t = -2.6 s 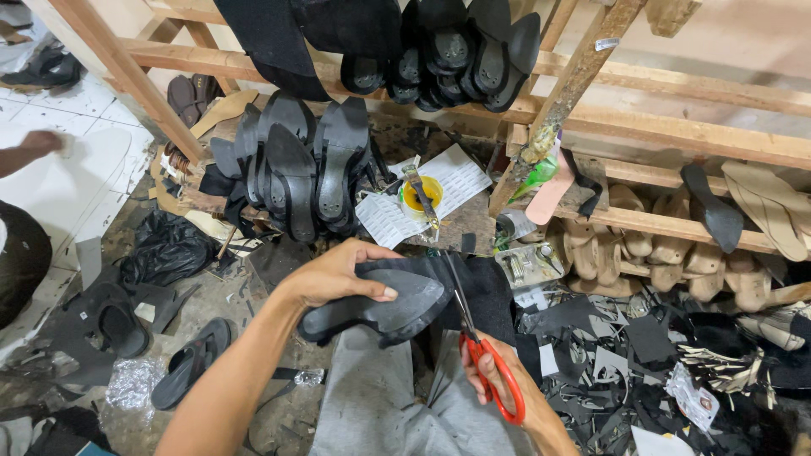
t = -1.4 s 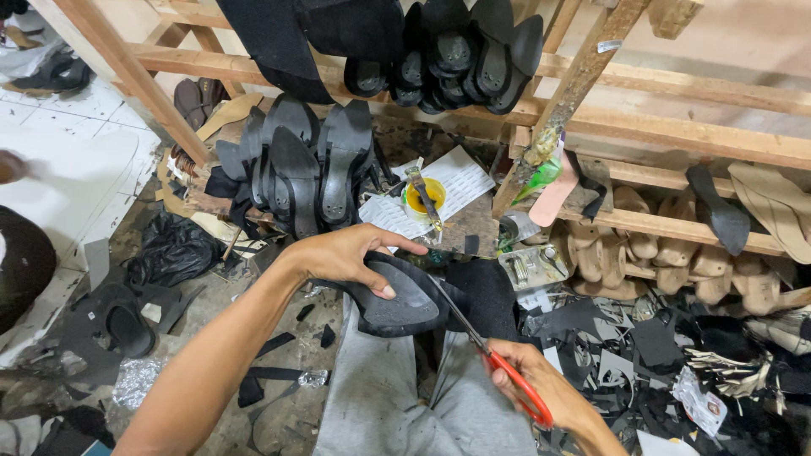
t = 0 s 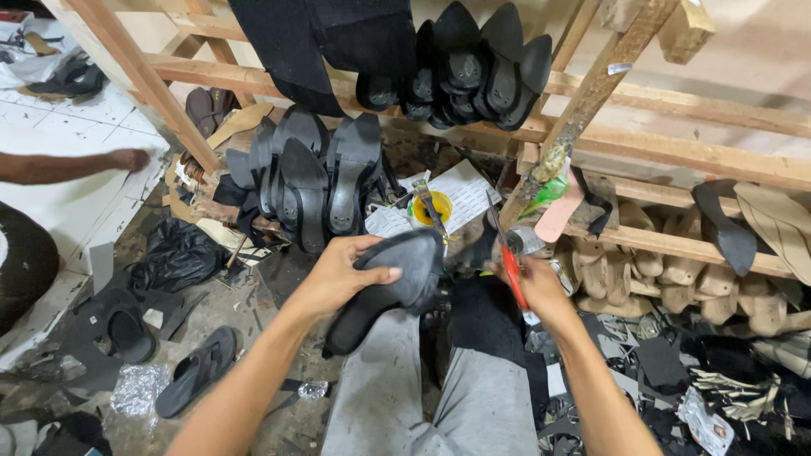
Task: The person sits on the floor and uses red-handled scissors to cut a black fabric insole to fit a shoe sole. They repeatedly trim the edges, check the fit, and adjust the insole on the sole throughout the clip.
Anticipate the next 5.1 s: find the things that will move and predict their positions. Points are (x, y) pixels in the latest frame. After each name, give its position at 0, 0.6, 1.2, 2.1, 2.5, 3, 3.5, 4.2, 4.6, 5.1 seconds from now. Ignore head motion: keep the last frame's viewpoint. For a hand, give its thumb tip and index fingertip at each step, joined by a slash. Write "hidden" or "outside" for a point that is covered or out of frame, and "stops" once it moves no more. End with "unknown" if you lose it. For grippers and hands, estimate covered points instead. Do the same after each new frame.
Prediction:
red-handled scissors: (508, 257) (465, 212) (469, 214) (480, 220) stops
black shoe sole with fabric insole: (384, 286) (400, 258) (465, 259) (467, 286) (476, 271) (439, 275) (440, 282) (457, 319) (445, 314) (447, 299)
left hand: (397, 279)/(400, 251) (386, 239)/(384, 219) (417, 260)/(434, 246) (455, 269)/(448, 262) (443, 257)/(452, 259) (429, 263)/(418, 267) (431, 266)/(423, 269) (455, 303)/(467, 306) (444, 300)/(465, 312) (423, 296)/(432, 310)
right hand: (496, 267)/(506, 275) (450, 214)/(470, 214) (478, 257)/(463, 253) (476, 275)/(455, 283) (488, 265)/(476, 269) (476, 277)/(473, 267) (484, 279)/(480, 282) (476, 331)/(447, 260) (456, 306)/(447, 270) (458, 281)/(463, 253)

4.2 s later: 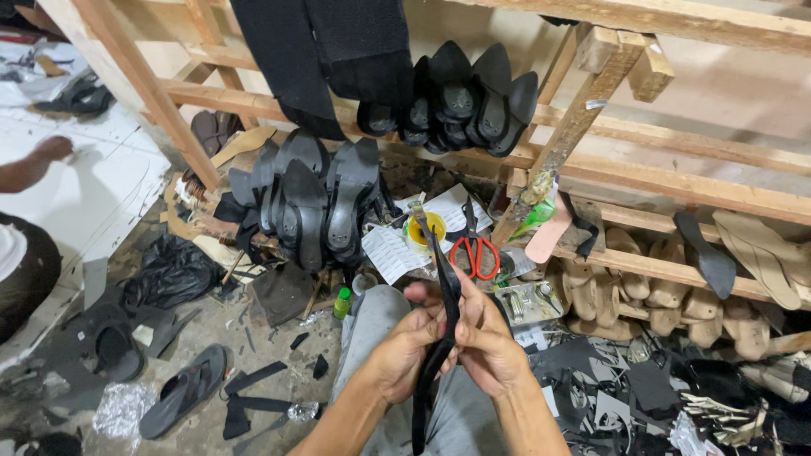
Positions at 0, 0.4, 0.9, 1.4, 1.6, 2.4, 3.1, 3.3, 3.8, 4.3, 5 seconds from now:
black shoe sole with fabric insole: (446, 329) (435, 326) (437, 311) (436, 305) (436, 301) (432, 301) (443, 309) (438, 313) (445, 312) (436, 312) (422, 315)
left hand: (445, 316)/(457, 319) (435, 313)/(454, 324) (415, 308)/(423, 322) (419, 293)/(421, 314) (419, 299)/(436, 290) (415, 307)/(422, 315) (426, 315)/(441, 303) (427, 312)/(441, 300) (436, 320)/(438, 313) (425, 319)/(432, 307) (414, 319)/(425, 304)
right hand: (462, 337)/(437, 274) (445, 317)/(438, 284) (448, 294)/(452, 269) (440, 285)/(454, 257) (456, 284)/(455, 257) (454, 310)/(437, 304) (480, 319)/(452, 310) (481, 323)/(455, 308) (491, 306)/(463, 308) (481, 293)/(450, 293) (482, 295)/(459, 282)

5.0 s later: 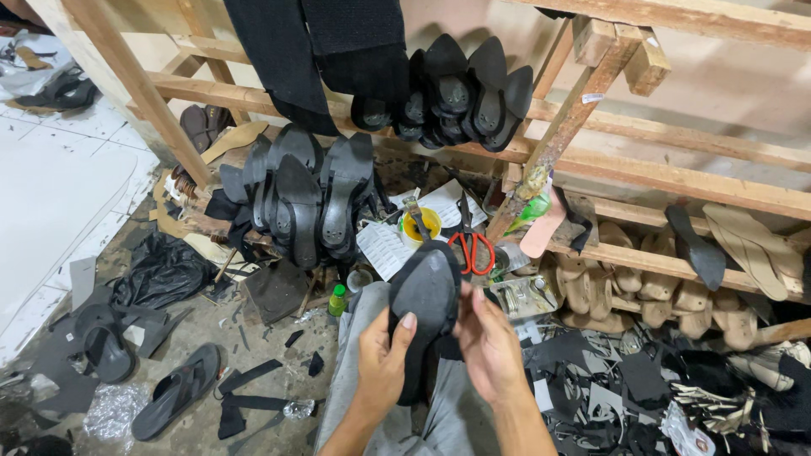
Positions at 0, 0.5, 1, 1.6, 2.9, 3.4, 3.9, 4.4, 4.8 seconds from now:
red-handled scissors: (468, 232) (468, 232) (468, 232) (468, 232) (462, 221) (493, 236) (479, 321) (472, 336) (475, 342)
black shoe sole with fabric insole: (421, 313) (429, 318) (422, 323) (418, 311) (400, 275) (395, 270) (421, 282) (426, 289) (407, 296)
left hand: (413, 317)/(423, 302) (421, 327)/(427, 317) (414, 325)/(422, 315) (409, 326)/(405, 338) (407, 268)/(408, 249) (422, 271)/(412, 248) (435, 290)/(435, 272) (436, 306)/(429, 277) (420, 293)/(425, 263)
right hand: (481, 292)/(457, 280) (472, 294)/(441, 295) (469, 291)/(442, 295) (452, 297)/(454, 294) (452, 244)/(465, 224) (477, 245)/(482, 237) (477, 326)/(462, 349) (465, 346)/(459, 344) (476, 356)/(465, 368)

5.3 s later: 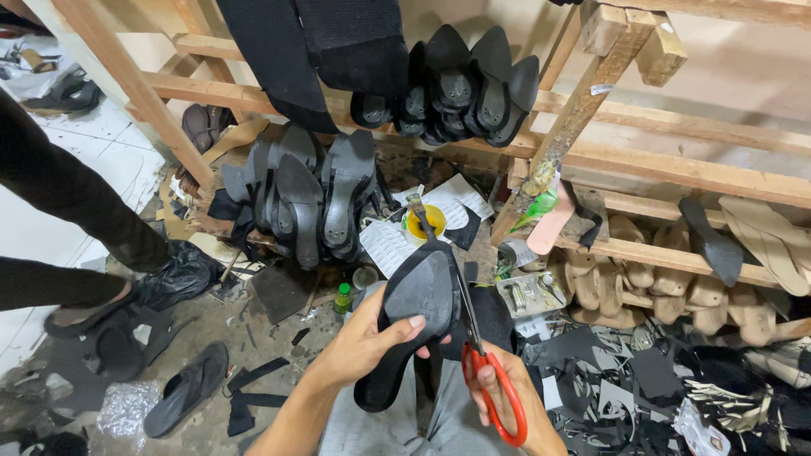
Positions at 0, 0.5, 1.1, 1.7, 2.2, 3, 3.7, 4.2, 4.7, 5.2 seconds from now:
red-handled scissors: (478, 351) (480, 347) (475, 355) (481, 355) (486, 354) (503, 395) (496, 389) (483, 377) (486, 384) (483, 378)
black shoe sole with fabric insole: (408, 319) (416, 325) (408, 313) (408, 330) (399, 340) (371, 333) (373, 339) (379, 340) (374, 340) (382, 348)
left hand: (421, 319)/(431, 286) (428, 328)/(435, 278) (420, 314)/(419, 266) (420, 331)/(432, 279) (414, 350)/(430, 312) (371, 345)/(392, 311) (376, 349)/(398, 324) (384, 351)/(401, 328) (380, 348)/(401, 327) (386, 353)/(409, 336)
right hand: (485, 365)/(455, 361) (490, 359)/(460, 365) (475, 371)/(464, 377) (485, 367)/(465, 377) (500, 375)/(481, 387) (503, 435)/(521, 423) (498, 412)/(507, 412) (483, 412)/(490, 389) (488, 417)/(499, 401) (487, 400)/(500, 399)

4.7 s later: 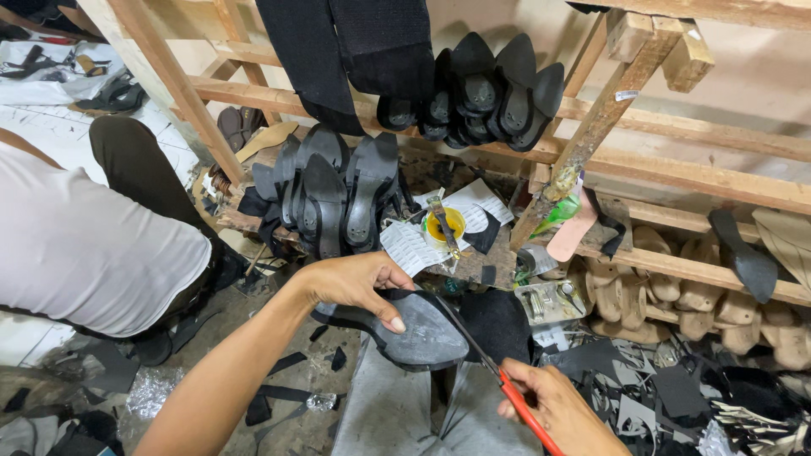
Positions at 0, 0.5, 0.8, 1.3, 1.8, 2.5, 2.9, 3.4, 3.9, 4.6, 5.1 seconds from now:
red-handled scissors: (499, 375) (496, 367) (490, 364) (505, 250) (476, 219) (476, 225) stops
black shoe sole with fabric insole: (393, 324) (400, 332) (405, 337) (413, 295) (405, 288) (439, 323) (457, 341) (441, 322) (442, 313) (450, 310) (456, 315)
left hand: (399, 331)/(418, 313) (404, 336)/(426, 322) (408, 341)/(430, 329) (422, 297)/(415, 273) (406, 282)/(395, 241) (445, 329)/(436, 283) (455, 338)/(445, 285) (443, 317)/(428, 276) (448, 311)/(428, 285) (409, 276)/(443, 284) (415, 281)/(436, 304)
right hand: (499, 406)/(511, 392) (499, 388)/(512, 388) (494, 390)/(500, 377) (488, 264)/(507, 265) (465, 225)/(482, 220) (485, 252)/(426, 250) (474, 293)/(437, 256) (495, 311)/(464, 307) (477, 317)/(464, 337) (466, 312)/(464, 318) (460, 321)/(454, 301)

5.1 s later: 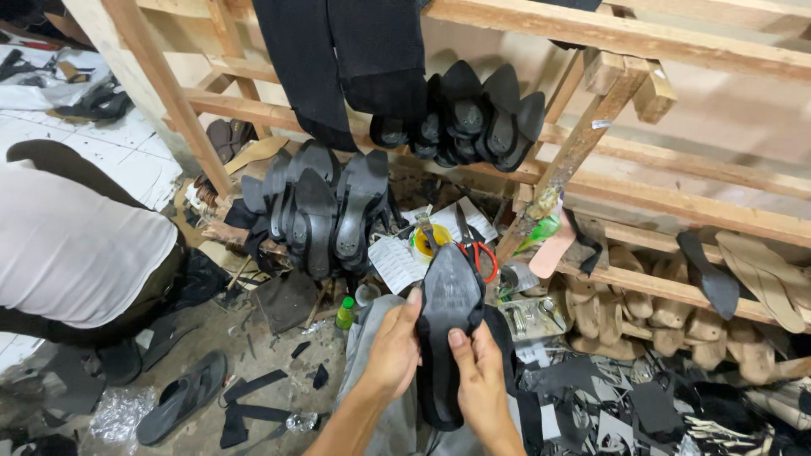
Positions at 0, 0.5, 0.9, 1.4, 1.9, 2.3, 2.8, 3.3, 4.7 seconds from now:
black shoe sole with fabric insole: (447, 327) (446, 323) (443, 345) (435, 348) (430, 338) (428, 330) (433, 328) (439, 335) (462, 336)
left hand: (407, 294)/(427, 316) (427, 305)/(440, 318) (435, 333)/(451, 324) (433, 334)/(446, 328) (427, 325)/(431, 328) (426, 317)/(430, 319) (425, 313)/(431, 313) (409, 283)/(452, 275) (442, 326)/(452, 325)
right hand: (452, 332)/(445, 314) (454, 329)/(446, 312) (508, 293)/(459, 281) (479, 299)/(440, 298) (464, 312)/(447, 315) (463, 312)/(445, 322) (459, 305)/(442, 317) (462, 322)/(447, 319) (487, 324)/(472, 321)

